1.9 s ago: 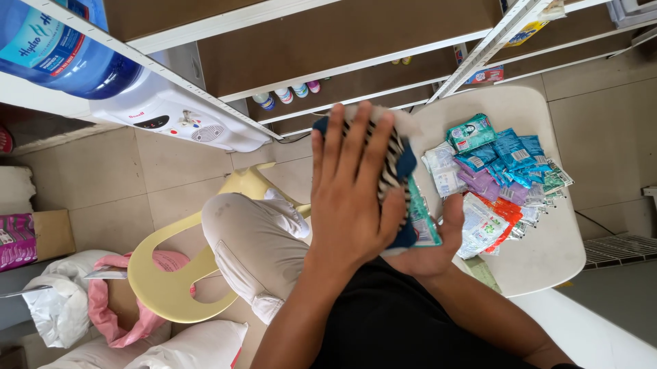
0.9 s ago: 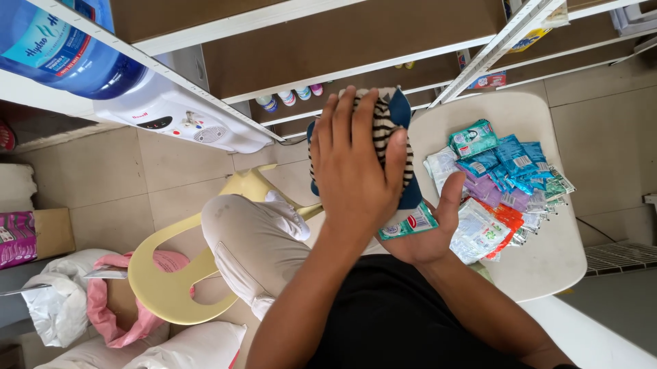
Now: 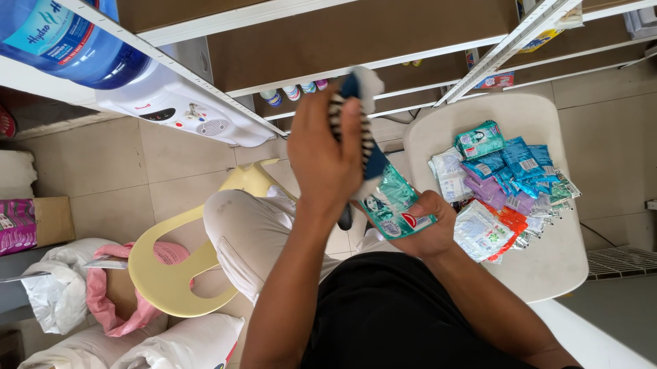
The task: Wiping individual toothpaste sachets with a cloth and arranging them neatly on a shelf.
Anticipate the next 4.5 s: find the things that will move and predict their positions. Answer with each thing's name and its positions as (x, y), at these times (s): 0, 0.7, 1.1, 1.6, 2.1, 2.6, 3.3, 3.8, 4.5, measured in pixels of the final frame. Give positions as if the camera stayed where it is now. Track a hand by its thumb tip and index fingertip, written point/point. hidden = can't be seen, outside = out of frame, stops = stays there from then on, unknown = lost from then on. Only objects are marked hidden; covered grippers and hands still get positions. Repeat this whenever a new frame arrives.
striped blue and grey cloth: (356, 128) (345, 198) (344, 223) (359, 212) (353, 214) (345, 211) (331, 205) (311, 185) (354, 209)
teal Colgate toothpaste sachet: (393, 201) (377, 173) (383, 163) (365, 160) (364, 166) (360, 181) (362, 187) (368, 178) (385, 165)
left hand: (358, 105)/(341, 87) (366, 184)/(354, 171) (310, 192)/(309, 201) (363, 190)/(353, 189) (355, 190)/(352, 200) (345, 191)/(339, 194) (300, 169)/(317, 199) (282, 152)/(278, 165) (336, 170)/(345, 198)
right hand: (415, 212)/(364, 167) (389, 186)/(381, 153) (391, 173)/(398, 141) (367, 192)/(378, 157) (364, 194)/(368, 166) (357, 217)/(359, 195) (354, 232)/(353, 211) (365, 209)/(370, 186) (372, 210)/(379, 180)

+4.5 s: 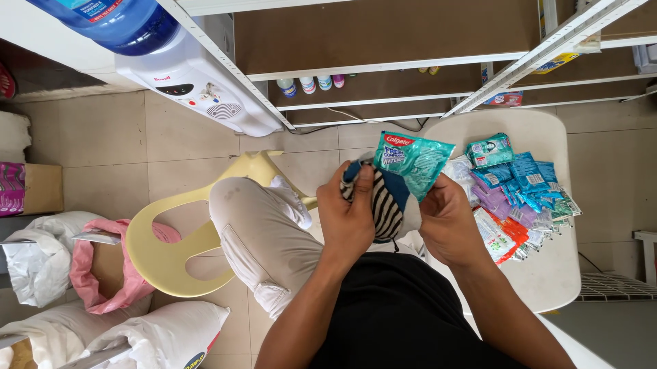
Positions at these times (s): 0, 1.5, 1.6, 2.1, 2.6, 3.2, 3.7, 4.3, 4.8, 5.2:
striped blue and grey cloth: (382, 203) (397, 194) (392, 193) (392, 187) (385, 176) (376, 175) (385, 184) (374, 173) (396, 196) (403, 205)
teal Colgate toothpaste sachet: (413, 166) (403, 169) (400, 151) (409, 161) (409, 140) (401, 144) (393, 148) (419, 190) (397, 148) (402, 147)
left hand: (370, 163)/(374, 191) (423, 211)/(398, 156) (428, 220)/(399, 152) (428, 214)/(392, 146) (422, 210)/(393, 139) (420, 210)/(408, 139) (421, 211)/(415, 152) (421, 192)/(397, 129) (418, 223)/(419, 165) (428, 233)/(434, 179)
right hand: (394, 209)/(404, 181) (433, 193)/(398, 173) (436, 196)/(403, 174) (454, 192)/(404, 165) (449, 184)/(395, 164) (450, 181)/(397, 155) (466, 168)/(406, 150) (460, 177)/(395, 153) (470, 159)/(438, 134) (478, 160)/(418, 114)

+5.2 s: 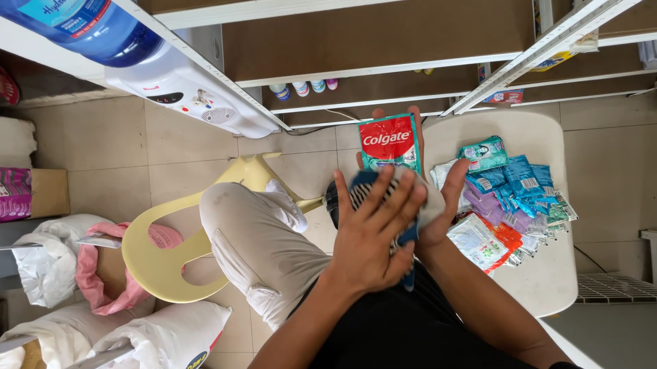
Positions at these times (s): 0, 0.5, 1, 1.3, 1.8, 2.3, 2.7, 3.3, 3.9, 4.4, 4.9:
striped blue and grey cloth: (392, 213) (392, 217) (388, 193) (390, 186) (386, 205) (398, 215) (384, 160) (372, 149) (346, 99) (335, 132) (279, 119)
teal Colgate toothpaste sachet: (391, 154) (391, 153) (384, 133) (384, 128) (410, 153) (406, 155) (411, 215) (404, 218) (378, 166) (362, 146) (330, 110)
left hand: (418, 241)/(423, 187) (422, 241)/(419, 181) (416, 208)/(398, 142) (419, 197)/(406, 135) (411, 225)/(422, 177) (419, 231)/(412, 174) (409, 162)/(376, 99) (404, 142)/(375, 91) (346, 81)/(345, 68) (346, 112)/(341, 118) (278, 104)/(286, 98)
right hand: (467, 167)/(406, 120) (475, 172)/(407, 118) (457, 182)/(405, 149) (458, 186)/(408, 154) (443, 171)/(482, 148) (474, 171)/(428, 152) (448, 193)/(384, 157) (436, 178)/(377, 153) (395, 173)/(374, 149) (365, 150)/(368, 137) (348, 114)/(342, 102)

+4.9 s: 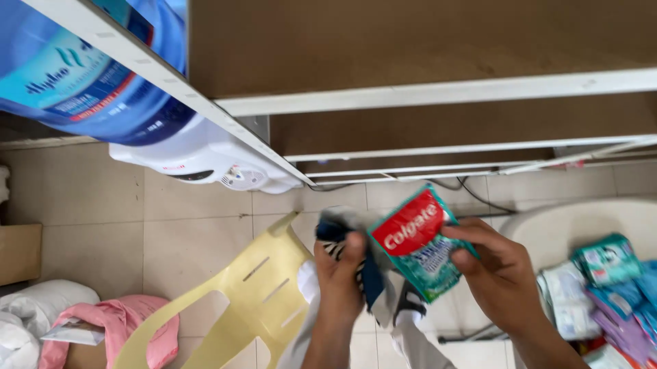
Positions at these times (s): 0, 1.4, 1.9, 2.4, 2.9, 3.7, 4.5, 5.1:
striped blue and grey cloth: (354, 256) hidden (439, 263) (409, 278) (397, 290) (404, 291) (425, 335) outside
teal Colgate toothpaste sachet: (424, 243) outside outside hidden hidden hidden hidden hidden
teal Colgate toothpaste sachet: (606, 258) (606, 258) (606, 258) (606, 258) (606, 258) (631, 292) outside outside
right hand: (455, 256)/(442, 235) outside outside (508, 232)/(509, 217) (560, 285)/(593, 287) (549, 284)/(586, 288) (499, 364)/(492, 317) outside/(519, 332)

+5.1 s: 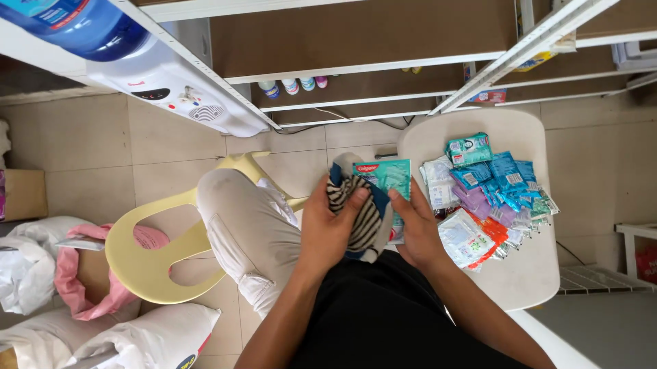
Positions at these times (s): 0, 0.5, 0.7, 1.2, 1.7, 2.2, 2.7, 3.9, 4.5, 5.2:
striped blue and grey cloth: (359, 210) (380, 221) (374, 206) (358, 197) (358, 199) (365, 207) (358, 194) (353, 210) stops
teal Colgate toothpaste sachet: (388, 195) (400, 185) (398, 183) (388, 177) (387, 181) (390, 180) (393, 183) (388, 162) (396, 167) (411, 182)
left hand: (369, 193)/(358, 184) (404, 207)/(388, 191) (398, 193)/(380, 184) (380, 178)/(367, 187) (370, 173)/(365, 186) (384, 189)/(375, 186) (378, 176)/(365, 177) (361, 187)/(357, 184) (369, 198)/(353, 181) (351, 182)/(345, 175)
right hand: (398, 198)/(396, 168) (403, 178)/(396, 175) (402, 178)/(390, 178) (393, 186)/(380, 166) (384, 186)/(371, 176) (396, 180)/(385, 174) (389, 182)/(376, 174) (390, 185)/(386, 182) (394, 188)/(383, 173) (406, 192)/(403, 177)

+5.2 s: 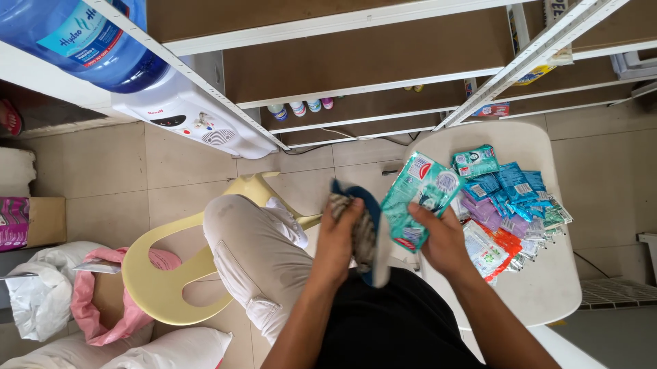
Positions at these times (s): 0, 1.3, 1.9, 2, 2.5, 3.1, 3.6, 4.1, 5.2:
striped blue and grey cloth: (361, 231) (393, 199) (385, 198) (399, 213) (409, 231) (414, 207) (414, 222) (399, 201) (385, 179)
teal Colgate toothpaste sachet: (420, 201) (423, 195) (420, 193) (412, 171) (411, 170) (404, 147) (408, 159) hidden (408, 241)
left hand: (361, 201)/(355, 194) (417, 219)/(399, 159) (410, 218)/(406, 157) (420, 242)/(428, 185) (430, 265)/(430, 200) (440, 222)/(426, 155) (445, 242)/(423, 177) (435, 218)/(419, 148) (407, 176)/(381, 120)
right hand: (415, 210)/(412, 196) (461, 212)/(405, 183) (464, 197)/(402, 169) (454, 203)/(466, 186) (475, 187)/(428, 163) (476, 186)/(414, 158) (481, 188)/(413, 160) (466, 194)/(404, 166) (447, 208)/(385, 181)

